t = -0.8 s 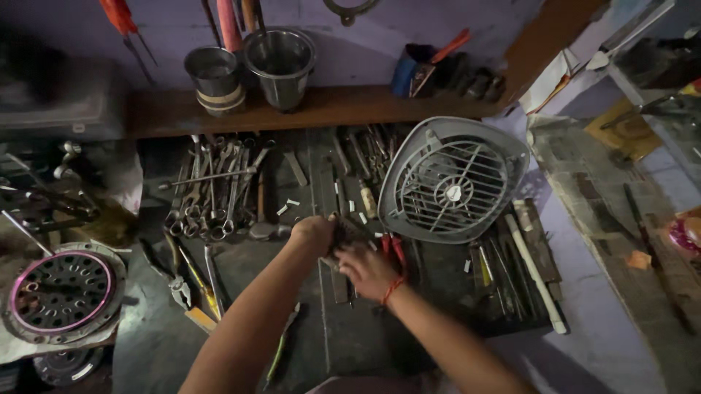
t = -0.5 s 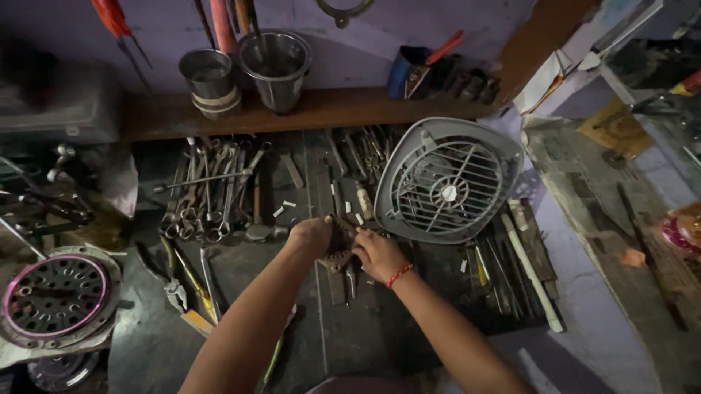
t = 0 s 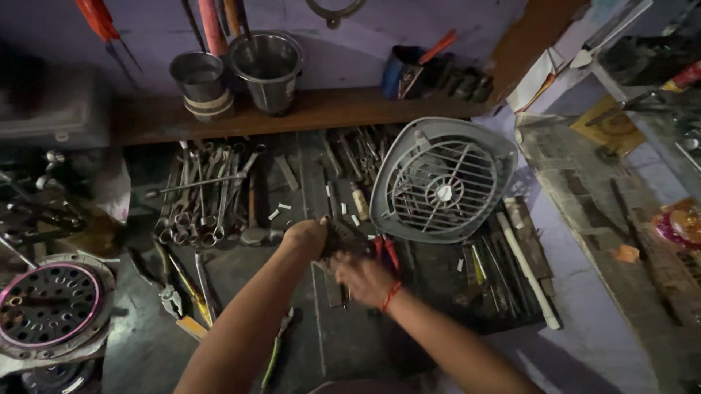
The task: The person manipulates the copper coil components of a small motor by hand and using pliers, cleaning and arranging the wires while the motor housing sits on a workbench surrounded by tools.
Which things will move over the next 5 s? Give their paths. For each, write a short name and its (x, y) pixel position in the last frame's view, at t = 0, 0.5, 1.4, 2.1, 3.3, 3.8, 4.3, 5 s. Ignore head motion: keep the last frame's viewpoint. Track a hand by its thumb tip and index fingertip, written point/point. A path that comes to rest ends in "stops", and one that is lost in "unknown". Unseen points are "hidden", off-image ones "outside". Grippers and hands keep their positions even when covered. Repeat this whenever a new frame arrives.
brown metal motor stator: (338, 243) (340, 244) (340, 245) (317, 226) (331, 236) stops
left hand: (322, 238)/(322, 221) (320, 240)/(321, 220) (322, 241)/(324, 223) (324, 256)/(320, 242) (313, 249)/(316, 212) (316, 234)/(317, 215) (317, 233)/(315, 221) (312, 236)/(316, 214)
right hand: (345, 273)/(345, 265) (331, 291)/(326, 274) (338, 287)/(338, 282) (356, 242)/(357, 239) (354, 242)/(351, 231) (345, 261)/(339, 248) (353, 261)/(348, 258) (359, 254)/(356, 248)

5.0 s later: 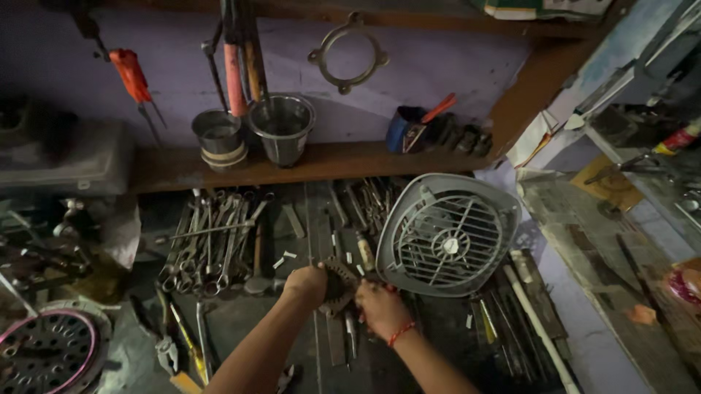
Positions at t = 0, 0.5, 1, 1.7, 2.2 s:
left hand: (315, 287)/(319, 264) (320, 280)/(318, 275) (319, 282)/(317, 276) (323, 273)/(316, 280) (321, 276)/(316, 278)
right hand: (362, 307)/(359, 301) (338, 333)/(330, 317) (357, 301)/(350, 297) (340, 308)/(331, 297) (348, 311)/(344, 308)

